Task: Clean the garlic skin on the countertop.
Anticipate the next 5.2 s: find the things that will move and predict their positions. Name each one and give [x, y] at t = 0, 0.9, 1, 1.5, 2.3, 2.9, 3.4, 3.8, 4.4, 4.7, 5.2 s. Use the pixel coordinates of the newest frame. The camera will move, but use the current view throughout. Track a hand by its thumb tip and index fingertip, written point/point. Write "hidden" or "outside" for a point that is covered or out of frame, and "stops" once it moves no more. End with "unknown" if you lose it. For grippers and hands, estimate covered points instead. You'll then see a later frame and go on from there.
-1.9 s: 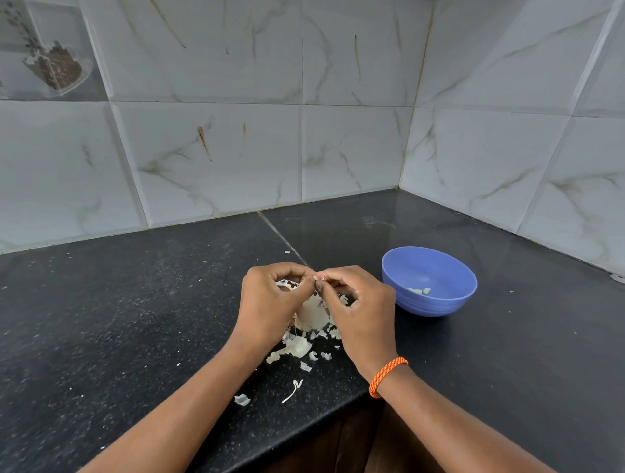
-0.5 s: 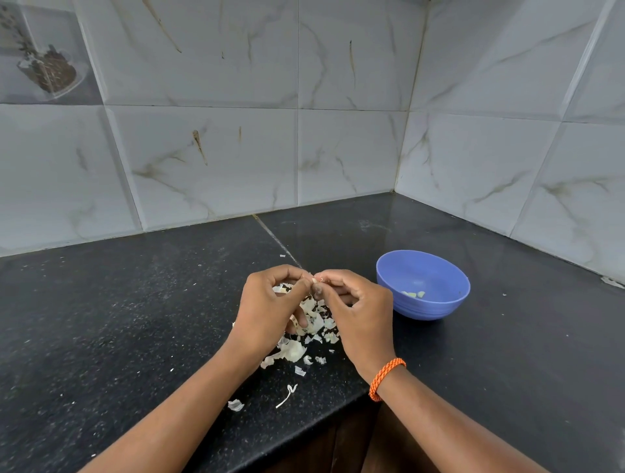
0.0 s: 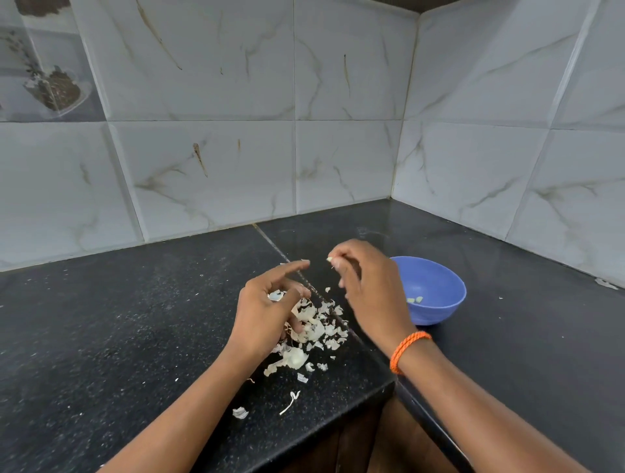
garlic piece with papery skin: hidden hidden hidden [276, 298] [290, 285] [298, 284] [308, 291] [310, 288] [312, 290] [307, 292] [303, 287]
left hand: [297, 287]/[308, 267] [271, 294]/[278, 298] [264, 300]/[272, 302] [257, 304]/[266, 294] [284, 279]/[290, 287] [299, 285]/[298, 285] [303, 291]/[307, 289] [301, 292]/[303, 285] [309, 292]/[308, 283] [306, 292]/[304, 283] [299, 285]/[295, 271]
right hand: [338, 257]/[333, 260] [306, 291]/[313, 299] [295, 297]/[301, 311] [278, 297]/[279, 292] [298, 278]/[288, 280] [303, 287]/[301, 283] [316, 287]/[310, 294] [320, 287]/[319, 286] [322, 284]/[317, 291] [323, 282]/[313, 274] [309, 284]/[302, 282]

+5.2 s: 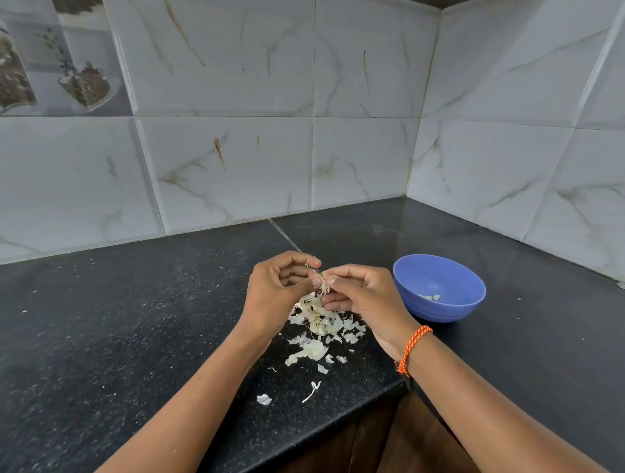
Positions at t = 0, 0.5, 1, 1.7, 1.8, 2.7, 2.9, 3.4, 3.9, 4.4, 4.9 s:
garlic piece with papery skin: [323, 282] [312, 276] [324, 276] hidden hidden hidden hidden hidden hidden hidden hidden
pale garlic clove: hidden hidden hidden hidden hidden [329, 287] [325, 285] [327, 286] [331, 294] [354, 304] [343, 300]
left hand: [320, 279]/[316, 265] [312, 277]/[311, 275] [314, 283]/[320, 280] [286, 289]/[290, 294] [280, 285]/[289, 295] [332, 291]/[329, 287] [327, 289]/[322, 290] [321, 280]/[327, 289] [331, 294]/[325, 284] [337, 318]/[340, 311] [327, 300]/[329, 297]
right hand: [330, 279]/[322, 277] [316, 278]/[314, 278] [328, 280]/[328, 275] [295, 296]/[299, 298] [296, 302]/[298, 301] [325, 288]/[327, 284] [330, 285]/[325, 281] [333, 284]/[328, 275] [338, 297]/[336, 291] [354, 303]/[349, 301] [349, 295]/[342, 302]

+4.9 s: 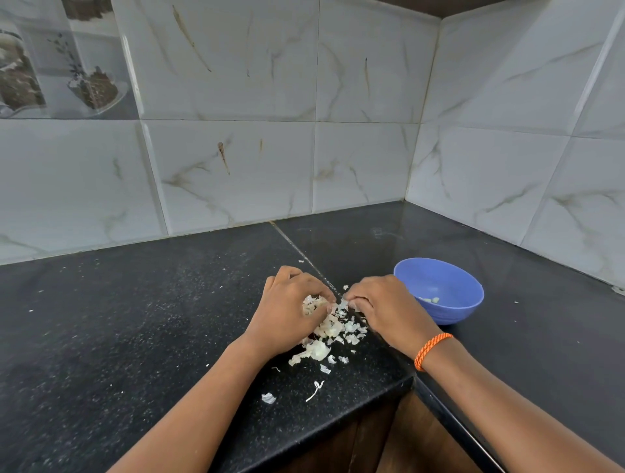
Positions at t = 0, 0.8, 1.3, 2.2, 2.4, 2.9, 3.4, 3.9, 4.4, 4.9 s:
pale garlic clove: [345, 302] [347, 292] [339, 294] [338, 290] [341, 289] [342, 288] [341, 292] stops
left hand: [329, 302]/[332, 299] [326, 299]/[332, 289] [343, 295]/[337, 296] [333, 290]/[336, 300] [335, 290]/[336, 297] [327, 291]/[333, 294] [338, 293]/[338, 292] [335, 292]/[340, 288] [336, 290]/[331, 288] [332, 290]/[333, 290]
right hand: [351, 297]/[344, 304] [351, 286]/[347, 290] [341, 295]/[343, 295] [349, 286]/[343, 287] [349, 288]/[343, 282] [350, 286]/[349, 285] [344, 292]/[344, 282] [351, 286]/[361, 275] [340, 289]/[348, 271] [341, 287]/[349, 263]

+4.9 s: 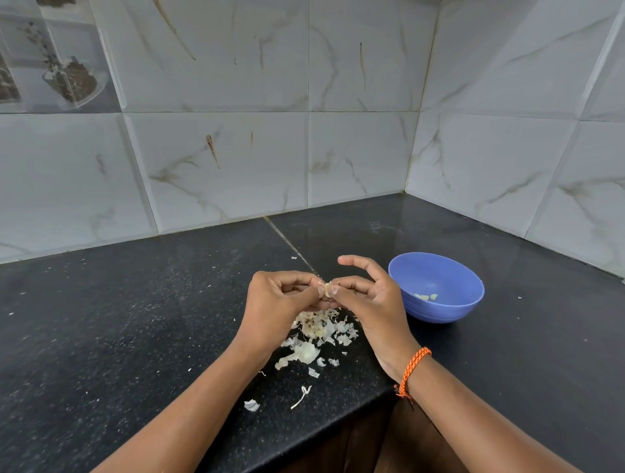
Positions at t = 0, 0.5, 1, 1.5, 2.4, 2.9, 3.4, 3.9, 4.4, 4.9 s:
pale garlic clove: [327, 290] [329, 287] [327, 284] [325, 284] [327, 278] [324, 280] [330, 278] [331, 287] [347, 308] [347, 285]
left hand: [321, 288]/[323, 289] [328, 287]/[325, 283] [321, 289]/[319, 280] [320, 287]/[316, 270] [318, 281]/[325, 281] [318, 283]/[320, 284] [323, 291]/[325, 279] [326, 289]/[328, 295] [317, 285]/[319, 292] [313, 286]/[319, 287]
right hand: [331, 286]/[340, 259] [325, 288]/[339, 263] [344, 276]/[343, 253] [331, 285]/[343, 262] [332, 285]/[346, 261] [328, 290]/[342, 253] [335, 281]/[348, 255] [336, 292]/[331, 282] [348, 304]/[347, 311] [355, 277]/[353, 286]

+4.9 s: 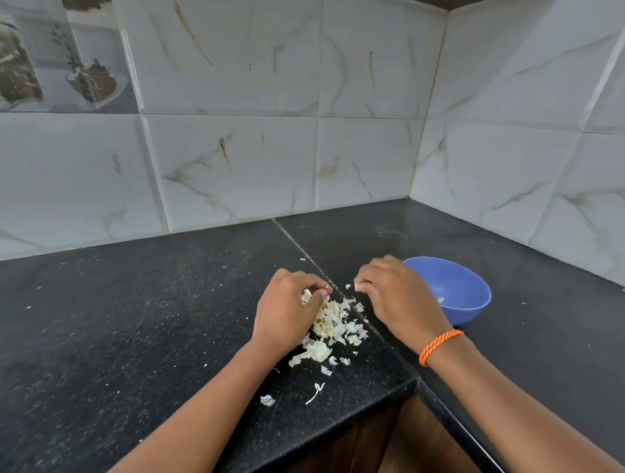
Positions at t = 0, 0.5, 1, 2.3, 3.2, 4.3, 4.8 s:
pale garlic clove: [357, 287] [344, 296] [340, 293] [335, 283] [340, 286] [338, 288] [413, 256]
left hand: [324, 287]/[330, 288] [350, 302]/[338, 293] [337, 293]/[338, 295] [326, 276]/[330, 294] [338, 295]/[339, 281] [327, 279]/[330, 285] [309, 280]/[323, 276]
right hand: [366, 279]/[363, 287] [349, 297]/[346, 293] [351, 292]/[346, 290] [349, 294]/[343, 274] [350, 287]/[353, 264] [341, 290]/[352, 251] [419, 251]/[414, 234]

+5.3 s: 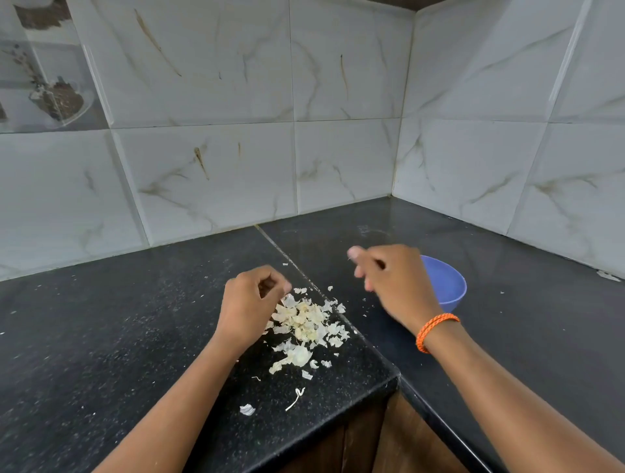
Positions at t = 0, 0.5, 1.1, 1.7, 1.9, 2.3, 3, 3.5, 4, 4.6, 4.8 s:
pale garlic clove: [391, 272] [394, 290] [394, 290] [394, 290] [394, 290] [394, 290] [394, 290] [394, 290] [394, 290] hidden hidden
slender unpeeled garlic clove: hidden hidden hidden hidden [295, 289] [297, 288] [316, 295] [316, 296] [313, 290] [321, 287] [319, 287]
left hand: [282, 284]/[285, 291] [260, 294]/[276, 283] [271, 313]/[278, 314] [258, 304]/[262, 302] [268, 289]/[277, 287] [293, 283]/[288, 273] [312, 294]/[310, 297] [314, 296]/[311, 307] [315, 286]/[318, 300] [311, 289]/[308, 297] [310, 295]/[310, 290]
right hand: [354, 251]/[362, 279] [278, 306]/[284, 308] [293, 305]/[287, 312] [293, 290]/[281, 298] [299, 283]/[283, 283] [303, 284]/[299, 284] [321, 294]/[317, 289] [323, 296]/[318, 290] [317, 290]/[316, 284] [331, 285]/[327, 279] [328, 287]/[328, 282]

